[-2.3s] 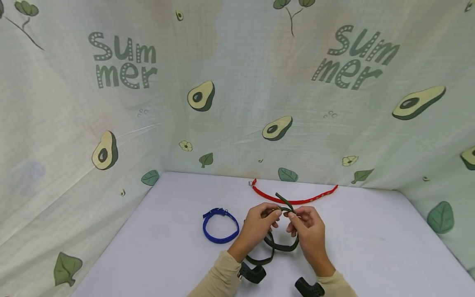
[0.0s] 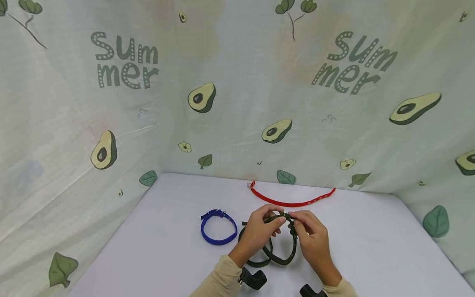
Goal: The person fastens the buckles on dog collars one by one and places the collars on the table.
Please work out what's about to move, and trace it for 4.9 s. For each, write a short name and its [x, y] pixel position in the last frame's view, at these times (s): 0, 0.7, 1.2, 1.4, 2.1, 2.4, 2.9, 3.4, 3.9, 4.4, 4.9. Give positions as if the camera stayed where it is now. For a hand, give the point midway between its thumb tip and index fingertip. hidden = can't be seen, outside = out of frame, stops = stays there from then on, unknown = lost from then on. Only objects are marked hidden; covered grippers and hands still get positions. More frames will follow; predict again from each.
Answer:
dark green dog collar: [280, 238] [287, 239] [291, 241] [292, 241] [294, 238] [294, 237] [296, 239] [297, 240] [298, 242] [299, 244] [300, 246]
left hand: [287, 217] [283, 219] [287, 224] [287, 226] [283, 226] [283, 226] [284, 228] [285, 233] [286, 237] stops
right hand: [296, 219] [297, 222] [300, 223] [300, 222] [307, 231] [308, 231] [309, 231] [309, 233] [310, 235] [310, 237] [312, 239]

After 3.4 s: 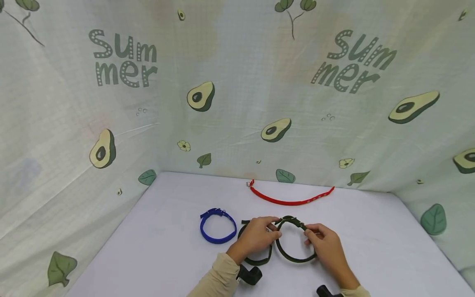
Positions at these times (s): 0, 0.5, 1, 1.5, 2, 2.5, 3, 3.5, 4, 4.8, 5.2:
dark green dog collar: [296, 238] [297, 241] [298, 242] [299, 245] [299, 249] stops
left hand: [284, 231] [286, 236] [286, 236] [286, 239] [285, 236] [283, 232] [280, 229] [268, 220] [261, 210] [260, 198] [264, 199]
right hand: [309, 232] [309, 233] [309, 236] [311, 238] [311, 238] [315, 235] [315, 234] [318, 224] [321, 213] [315, 200] [318, 204]

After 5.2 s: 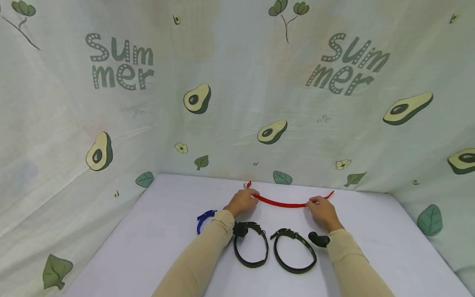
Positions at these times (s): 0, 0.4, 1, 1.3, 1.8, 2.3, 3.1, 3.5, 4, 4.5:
red dog collar: [289, 205] [289, 207] [285, 213] [287, 216] [288, 221] [289, 233] [288, 255] [288, 259] [286, 262] [284, 265]
left hand: [260, 201] [260, 199] [257, 206] [257, 207] [257, 207] [256, 205] [261, 208] [263, 208] [265, 205] [268, 208]
right hand: [314, 205] [314, 208] [312, 213] [313, 216] [319, 213] [323, 210] [317, 216] [316, 218] [307, 220] [303, 221]

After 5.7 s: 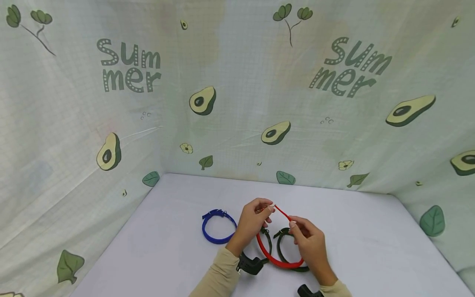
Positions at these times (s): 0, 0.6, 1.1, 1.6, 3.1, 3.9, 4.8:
red dog collar: [281, 243] [280, 240] [279, 239] [278, 238] [283, 236] stops
left hand: [275, 208] [278, 208] [278, 209] [278, 211] [290, 213] [286, 209] [281, 205]

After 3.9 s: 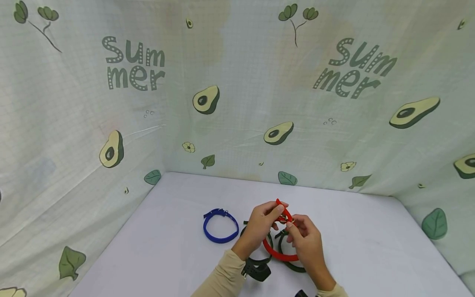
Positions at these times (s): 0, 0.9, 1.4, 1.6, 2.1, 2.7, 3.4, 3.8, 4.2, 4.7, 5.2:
left hand: [288, 209] [284, 205] [296, 224] [296, 223] [296, 219] [292, 218] stops
right hand: [291, 223] [294, 225] [297, 224] [299, 223] [301, 224] [302, 216] [307, 211] [306, 212] [301, 216] stops

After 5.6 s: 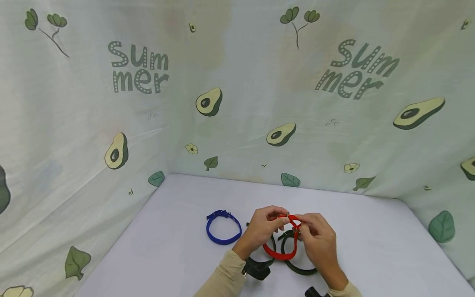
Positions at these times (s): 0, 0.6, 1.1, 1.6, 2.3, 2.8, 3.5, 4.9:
red dog collar: [281, 237] [282, 237] [282, 239] [285, 242] [287, 240] [289, 238] stops
left hand: [291, 221] [293, 220] [291, 218] [295, 220] [290, 215] [287, 212] [284, 208] [288, 209]

